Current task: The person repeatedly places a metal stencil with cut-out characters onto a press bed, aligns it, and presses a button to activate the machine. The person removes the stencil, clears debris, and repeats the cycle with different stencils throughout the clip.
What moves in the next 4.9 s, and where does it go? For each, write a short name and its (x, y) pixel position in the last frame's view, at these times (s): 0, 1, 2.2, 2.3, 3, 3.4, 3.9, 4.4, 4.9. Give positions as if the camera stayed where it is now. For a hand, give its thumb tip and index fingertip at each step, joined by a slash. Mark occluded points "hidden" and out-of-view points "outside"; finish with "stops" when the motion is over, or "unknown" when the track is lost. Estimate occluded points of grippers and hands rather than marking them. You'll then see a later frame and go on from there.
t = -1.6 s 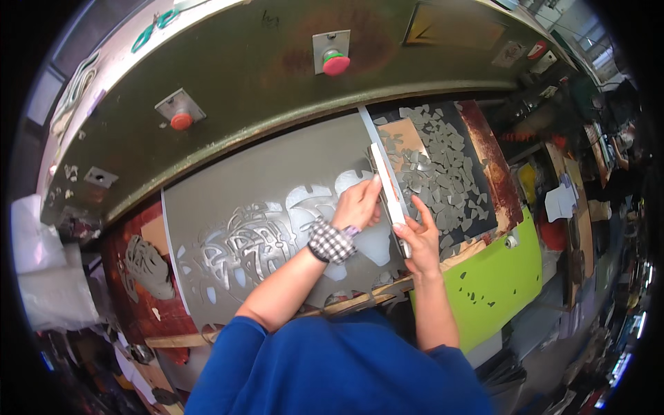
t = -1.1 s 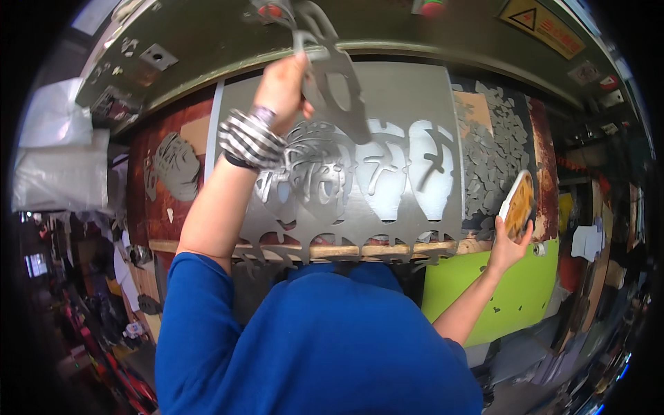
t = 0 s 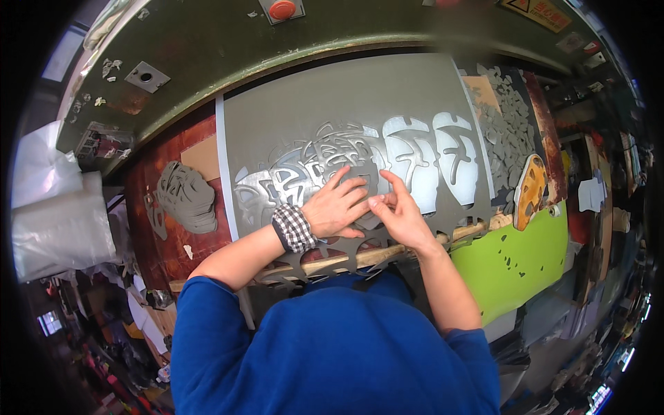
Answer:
orange and white cutting die: (529, 191) (529, 191) (529, 191) (529, 191) (529, 191) (529, 191) (529, 191) (509, 134) (516, 138)
large gray material sheet: (348, 140) (348, 140) (333, 154) (335, 154) (325, 144) (325, 144) (339, 147) (361, 98) (353, 106)
bunch of gray cut-out pieces: (348, 171) (311, 190) (249, 193) (242, 184) (103, 173) (178, 191) hidden hidden hidden
left hand: (354, 225)/(375, 197) (321, 231)/(337, 198) (263, 228)/(267, 214) (243, 209)/(251, 206) (76, 162)/(81, 153) (205, 190)/(200, 171) (258, 172)/(250, 150) (241, 142)/(236, 121) (242, 139)/(239, 119)
right hand: (369, 201)/(380, 173) (354, 224)/(357, 207) (308, 234)/(313, 243) (306, 238)/(313, 247) (362, 233)/(355, 226) (374, 224)/(368, 218) (474, 197)/(478, 187) (481, 153)/(507, 149) (525, 160)/(513, 143)

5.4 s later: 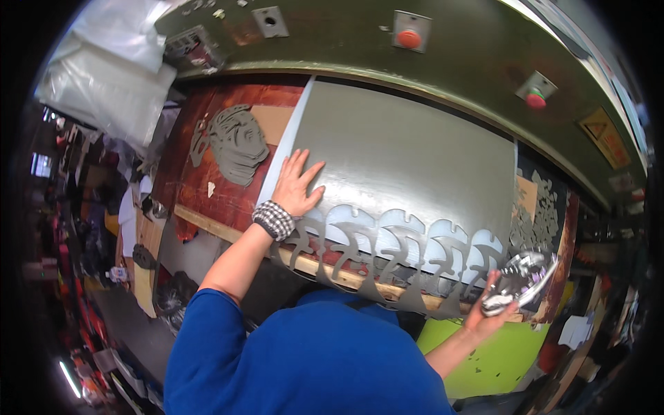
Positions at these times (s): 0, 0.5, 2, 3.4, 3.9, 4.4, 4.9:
orange and white cutting die: (519, 282) (330, 146) (325, 191) (363, 277) (387, 285) (351, 240) (367, 224)
large gray material sheet: (399, 187) (370, 265) stops
red wooden sliding press table: (373, 197) (373, 197) (366, 218) (343, 251) (343, 251) (343, 251) (359, 235)
gray cut-out piece: hidden hidden hidden (322, 237) (311, 226) (310, 218) (310, 218)
left hand: (319, 188)/(320, 162) (299, 175)/(295, 155) (272, 243)/(272, 248) (292, 234)/(283, 238) (296, 215)/(287, 220) (296, 212)/(287, 220) (272, 223)/(268, 222)
right hand: (513, 300)/(512, 281) (318, 187)/(342, 150) (494, 307)/(491, 308) (359, 310)/(404, 279) (381, 319)/(421, 298) (349, 265)/(373, 245) (525, 258)/(550, 270)

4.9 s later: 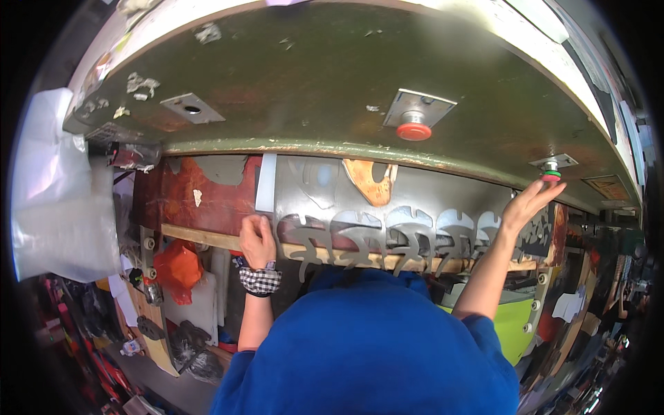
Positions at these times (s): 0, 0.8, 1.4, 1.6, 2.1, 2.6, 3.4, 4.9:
orange and white cutting die: (370, 178) (370, 178) (359, 215) (375, 239) (424, 242) (444, 252) (418, 174) (411, 235)
red wooden sliding press table: (358, 213) (363, 198) (357, 234) (357, 234) (357, 234) (357, 234) (365, 208) (390, 245)
gray cut-out piece: hidden hidden hidden hidden (363, 265) (351, 273) hidden (388, 301)
left hand: (266, 216)/(262, 216) (270, 198)/(269, 205) (256, 251)/(249, 243) (308, 247)/(307, 238) (339, 222)/(330, 226) (313, 222)/(307, 203) (264, 196)/(262, 206) (256, 261)/(251, 251)
right hand: (531, 176)/(556, 183) (504, 221)/(500, 225) (347, 251)/(369, 214) (375, 275)/(407, 229) (432, 276)/(446, 237) (421, 291)/(464, 264) (520, 154)/(558, 176) (390, 268)/(427, 243)

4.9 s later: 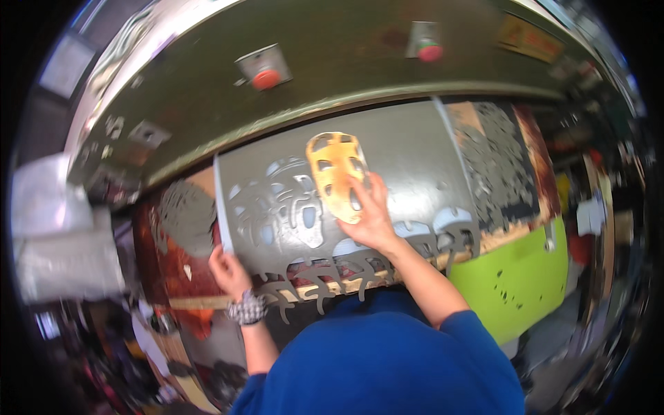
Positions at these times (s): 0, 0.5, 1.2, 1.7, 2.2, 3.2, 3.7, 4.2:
orange and white cutting die: (337, 174) (365, 175) (521, 214) (453, 177) (378, 153) (366, 106) (366, 106) (363, 141)
red wooden sliding press table: (342, 213) (342, 213) (342, 213) (342, 213) (342, 213) (330, 171) (365, 146) (357, 194)
gray cut-out piece: hidden (350, 177) (337, 188) (245, 183) (279, 209) hidden hidden hidden
left hand: (229, 254)/(223, 247) (337, 163)/(341, 172) (307, 164)/(312, 168) (219, 163)/(230, 164) (242, 243)/(229, 230) (222, 189)/(214, 187) (215, 197)/(215, 198) (210, 238)/(202, 234)
right hand: (341, 219)/(355, 175) (386, 205)/(391, 164) (538, 235)/(516, 208) (457, 231)/(469, 191) (383, 202)/(402, 152) (399, 66)/(448, 49) (384, 159)/(405, 136) (359, 183)/(369, 148)

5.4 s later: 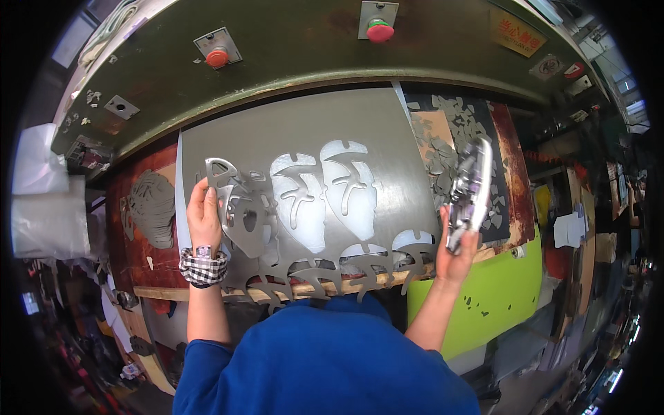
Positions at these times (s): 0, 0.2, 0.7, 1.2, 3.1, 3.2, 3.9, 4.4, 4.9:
orange and white cutting die: (469, 195) (408, 167) (383, 144) (383, 122) (425, 185) (431, 183) (534, 214) (494, 229) (494, 229)
red wooden sliding press table: (322, 202) (322, 202) (322, 202) (312, 208) (313, 214) stops
bunch of gray cut-out pieces: hidden hidden hidden hidden (407, 184) (406, 187) (242, 216) (245, 239) (176, 162)
left hand: (210, 190)/(217, 182) (214, 196)/(216, 187) (192, 239)/(180, 228) (188, 220)/(191, 226) (406, 160)/(403, 181) (390, 145)/(391, 167) (201, 168)/(214, 188) (250, 283)/(258, 256) (178, 169)/(189, 143)
right hand: (465, 230)/(469, 207) (408, 214)/(429, 185) (387, 185)/(418, 151) (418, 86)/(451, 79) (429, 211)/(439, 195) (442, 210)/(445, 195) (523, 222)/(526, 226) (338, 286)/(344, 264) (288, 286)/(290, 249)

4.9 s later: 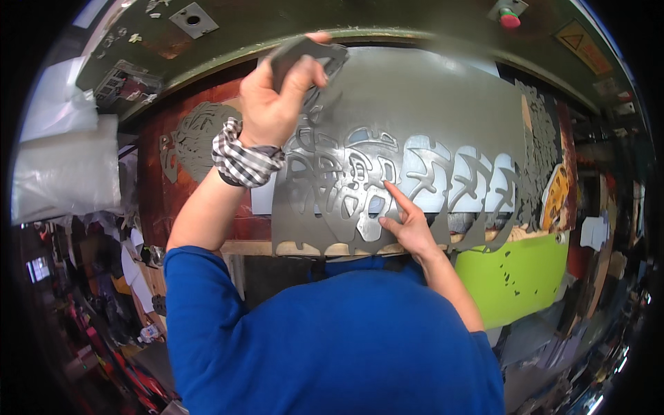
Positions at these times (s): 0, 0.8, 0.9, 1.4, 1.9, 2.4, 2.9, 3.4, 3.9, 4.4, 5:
orange and white cutting die: (555, 197) (555, 197) (555, 197) (555, 197) (555, 197) (555, 197) (555, 197) (555, 197) hidden hidden (555, 179)
large gray material sheet: (399, 145) (402, 143) (404, 139) (403, 147) (395, 144) (400, 142) (382, 131) (373, 142) (357, 150) (357, 150) (401, 125)
bunch of gray cut-out pieces: (309, 73) (363, 164) (360, 156) (342, 84) (303, 57) (316, 177) (294, 150) (136, 145) (183, 198) stops
left hand: (318, 80)/(327, 56) (386, 207)/(400, 192) (392, 159)/(397, 152) (370, 121)/(390, 84) (268, 28)/(287, 20) (307, 246)/(337, 216) (294, 182)/(290, 146) (89, 156)/(95, 133) (208, 197)/(199, 180) (230, 197)/(219, 183) (299, 159)/(283, 131)
right hand: (381, 222)/(386, 185) (350, 226)/(364, 242) (353, 229)/(361, 243) (364, 233)/(357, 249) (350, 236)/(360, 232) (349, 229)/(346, 236) (359, 211)/(360, 221) (362, 233)/(360, 225) (403, 210)/(398, 204) (455, 179)/(453, 177) (525, 197)/(543, 194)

